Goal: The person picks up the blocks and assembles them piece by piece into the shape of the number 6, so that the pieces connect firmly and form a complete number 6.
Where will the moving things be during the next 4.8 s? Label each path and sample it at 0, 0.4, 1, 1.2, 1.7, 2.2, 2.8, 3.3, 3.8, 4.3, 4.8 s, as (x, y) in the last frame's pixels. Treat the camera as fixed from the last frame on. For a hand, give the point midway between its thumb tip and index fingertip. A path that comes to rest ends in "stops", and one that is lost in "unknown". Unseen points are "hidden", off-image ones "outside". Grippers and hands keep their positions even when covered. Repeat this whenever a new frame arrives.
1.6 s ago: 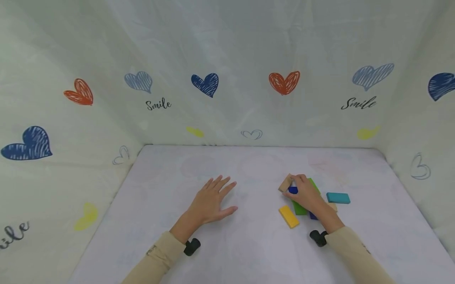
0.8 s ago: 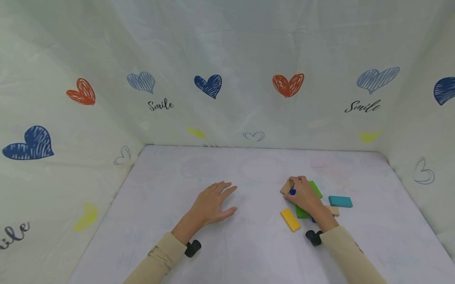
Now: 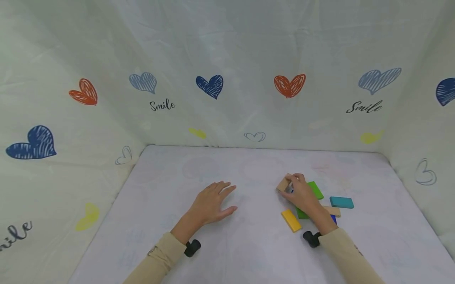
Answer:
plain wooden block: (284, 183) (276, 183) (259, 183) (254, 185) (244, 183) (238, 186) stops
left hand: (233, 199) (232, 199) (230, 199) (229, 199) (229, 197) (228, 198) (228, 190) (233, 187) stops
right hand: (284, 186) (275, 185) (259, 187) (253, 187) (243, 185) (236, 188) (241, 187) (265, 182) (300, 194) (304, 207) (300, 208)

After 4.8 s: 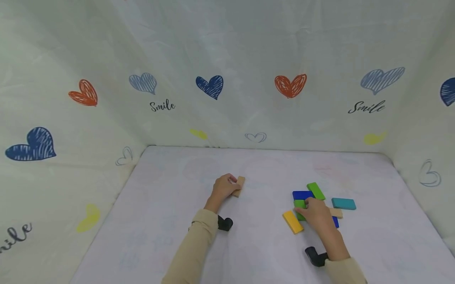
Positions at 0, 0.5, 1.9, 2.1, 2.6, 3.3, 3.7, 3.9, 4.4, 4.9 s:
green block: (301, 210) (300, 210) (288, 193) (286, 190) (280, 184) (271, 180) (263, 178) (261, 178) (256, 174) (252, 174)
right hand: (302, 210) (301, 210) (288, 189) (286, 187) (282, 179) (273, 178) (268, 178) (265, 178) (259, 173) (256, 173)

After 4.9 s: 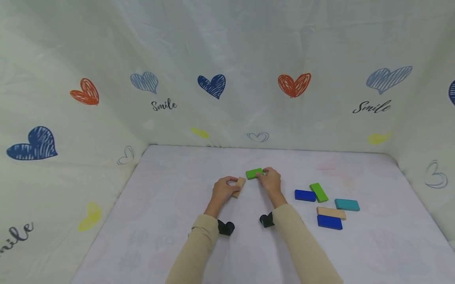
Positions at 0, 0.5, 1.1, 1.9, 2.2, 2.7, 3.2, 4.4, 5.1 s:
right hand: (258, 173) (255, 174) (254, 172) (254, 172) (254, 172) (257, 169) (260, 173) (296, 221) (297, 229)

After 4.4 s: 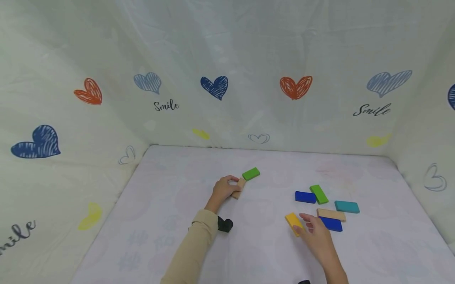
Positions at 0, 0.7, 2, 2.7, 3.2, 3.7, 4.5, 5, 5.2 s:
yellow block: (294, 223) (295, 224) (297, 222) (288, 221) (271, 217) (258, 213) (243, 209) (238, 208) (236, 211)
right hand: (296, 222) (297, 230) (298, 229) (289, 227) (271, 221) (257, 218) (240, 215) (236, 216) (236, 216)

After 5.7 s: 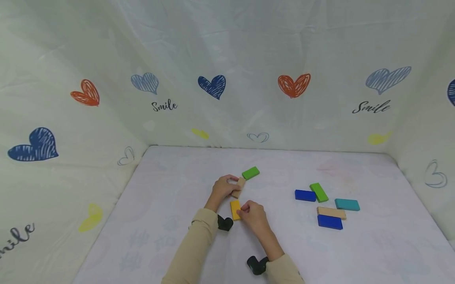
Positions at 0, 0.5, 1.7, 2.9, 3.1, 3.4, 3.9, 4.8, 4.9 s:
right hand: (237, 214) (237, 212) (237, 212) (292, 214) (306, 218) (321, 222) (330, 223) (330, 226) (330, 227)

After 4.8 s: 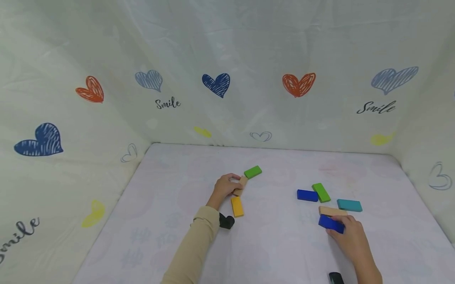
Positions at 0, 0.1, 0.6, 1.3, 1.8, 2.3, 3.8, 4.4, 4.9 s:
dark blue block: (331, 224) (331, 225) (325, 224) (295, 225) (274, 227) (260, 227) (245, 227) stops
right hand: (332, 226) (332, 227) (325, 227) (293, 228) (272, 230) (256, 230) (243, 227) stops

